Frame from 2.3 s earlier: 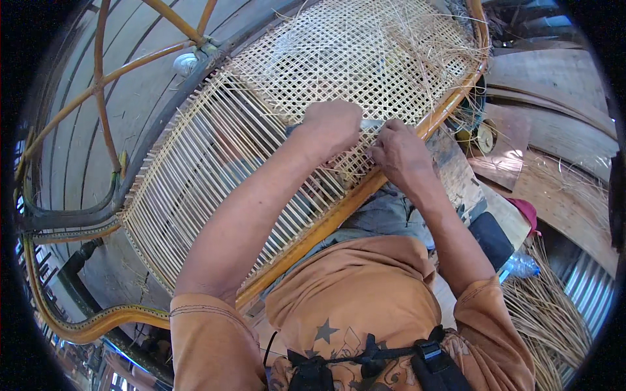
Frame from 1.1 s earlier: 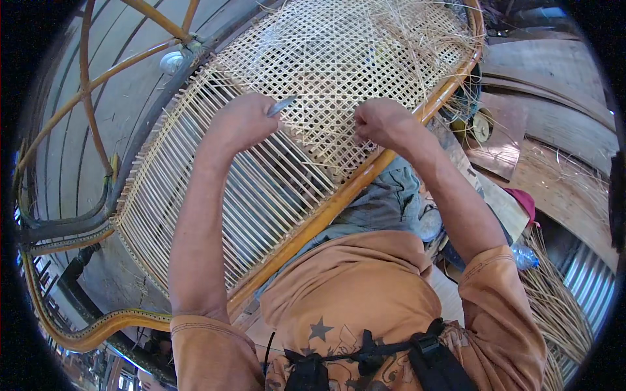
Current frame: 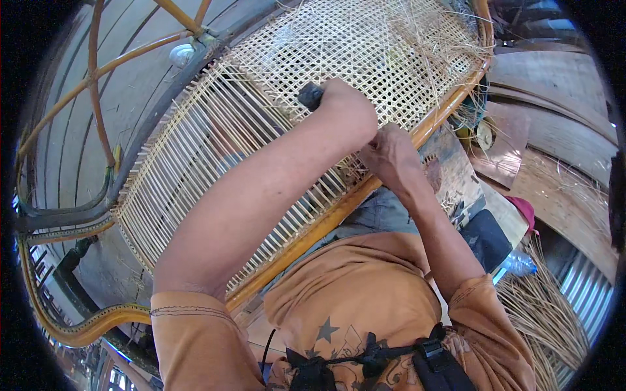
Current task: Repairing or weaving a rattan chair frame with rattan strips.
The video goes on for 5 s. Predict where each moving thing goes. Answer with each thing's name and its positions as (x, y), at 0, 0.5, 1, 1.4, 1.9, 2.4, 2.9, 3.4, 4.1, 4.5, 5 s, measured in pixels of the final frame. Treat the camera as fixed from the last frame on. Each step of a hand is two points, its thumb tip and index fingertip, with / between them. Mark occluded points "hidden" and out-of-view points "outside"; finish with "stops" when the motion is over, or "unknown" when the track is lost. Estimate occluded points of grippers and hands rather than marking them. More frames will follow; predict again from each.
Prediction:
knife with black-wrapped handle: (317, 99) (301, 100) (254, 103) (215, 108) (319, 128) (327, 131) (306, 74) (411, 156) (405, 158) (399, 181) (397, 179)
left hand: (346, 123)/(343, 122) (340, 130)/(337, 124) (305, 118)/(300, 115) (286, 115)/(267, 113) (338, 136)/(324, 130) (339, 139)/(318, 140) (345, 95)/(338, 115) (384, 182)/(364, 160) (384, 181)/(365, 159) (380, 205)/(363, 174) (380, 191)/(355, 167)
right hand: (366, 147)/(374, 146) (370, 144)/(371, 142) (366, 139)/(370, 133) (370, 128)/(371, 124) (400, 135)/(420, 147) (395, 141)/(419, 146) (403, 154)/(407, 158) (420, 172)/(415, 149) (412, 171)/(404, 153) (410, 193)/(405, 173) (405, 193)/(400, 174)

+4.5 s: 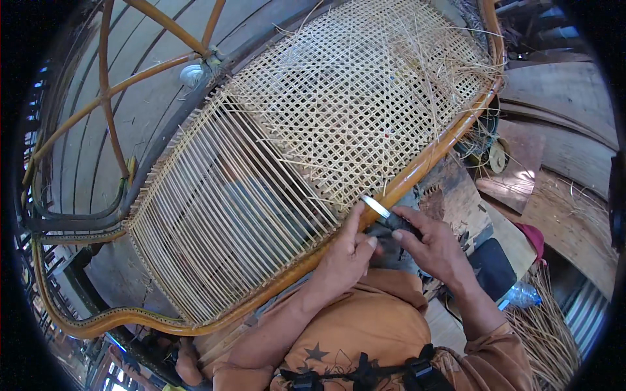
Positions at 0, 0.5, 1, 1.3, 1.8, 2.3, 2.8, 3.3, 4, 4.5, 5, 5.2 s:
knife with black-wrapped handle: (391, 219) (391, 217) (298, 234) (240, 204) (273, 145) (304, 129) (294, 128) (254, 126) (239, 134) (284, 130) (278, 134) (285, 127)
left hand: (371, 242)/(358, 208) (372, 229)/(351, 200) (287, 203)/(311, 198) (242, 179)/(257, 185) (313, 156)/(303, 154) (332, 159)/(331, 159) (323, 164)/(324, 161) (308, 152)/(294, 146) (309, 165)/(289, 158) (319, 157)/(317, 156) stops
right hand: (401, 233)/(399, 210) (396, 232)/(395, 210) (348, 221)/(343, 205) (323, 166)/(323, 158) (353, 176)/(359, 179) (355, 188)/(360, 186) (354, 187)/(358, 180) (354, 178)/(354, 172) (331, 176)/(337, 180) (345, 184)/(351, 183) (344, 180)/(351, 185) (345, 179)/(350, 176)

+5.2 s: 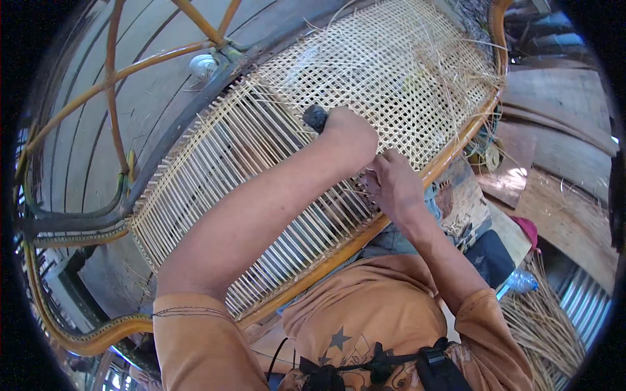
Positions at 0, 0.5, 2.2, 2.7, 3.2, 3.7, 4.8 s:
knife with black-wrapped handle: (319, 120) (298, 121) (374, 216) (377, 208) (370, 199) (391, 199) (348, 142)
left hand: (353, 153)/(349, 150) (339, 146)/(334, 146) (347, 158)/(333, 153) (346, 155)/(336, 152) (345, 152)/(337, 151) (345, 152)/(334, 153) (342, 119)/(352, 138)
right hand: (374, 172)/(378, 169) (375, 166)/(377, 162) (368, 196)/(368, 208) (367, 188)/(365, 200) (366, 188)/(364, 198) (384, 205)/(385, 193) (358, 162)/(359, 134)

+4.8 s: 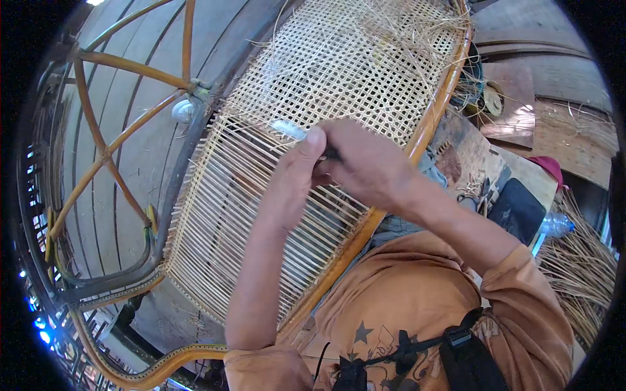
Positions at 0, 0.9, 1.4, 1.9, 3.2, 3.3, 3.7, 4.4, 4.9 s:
knife with black-wrapped handle: (315, 145) (269, 145) (284, 135) (284, 133) (258, 132) (253, 145) (246, 187) (267, 139) (267, 130)
left hand: (299, 126)/(322, 138) (314, 149)/(311, 151) (324, 148)/(322, 148) (325, 150)/(324, 148) (307, 153)/(298, 146) (308, 156)/(293, 150) (310, 159)/(291, 167) (307, 150)/(304, 152) (308, 146)/(305, 147)
right hand: (328, 161)/(321, 133) (349, 160)/(353, 161) (357, 161)/(361, 160) (357, 157)/(364, 156) (346, 152)/(349, 147) (346, 151)/(350, 146) (330, 153)/(333, 155) (343, 155)/(345, 157) (341, 159)/(343, 159)

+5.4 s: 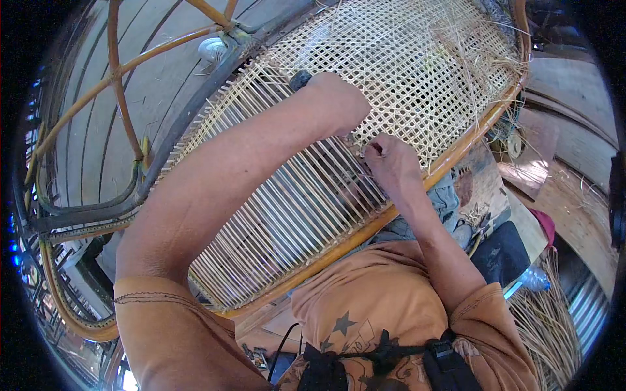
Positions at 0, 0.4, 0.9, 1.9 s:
knife with black-wrapped handle: (304, 83) (315, 75) (299, 100) (314, 76)
left hand: (340, 120)/(337, 117) (337, 121)/(342, 116) (337, 133)/(334, 131) (344, 134)/(340, 121)

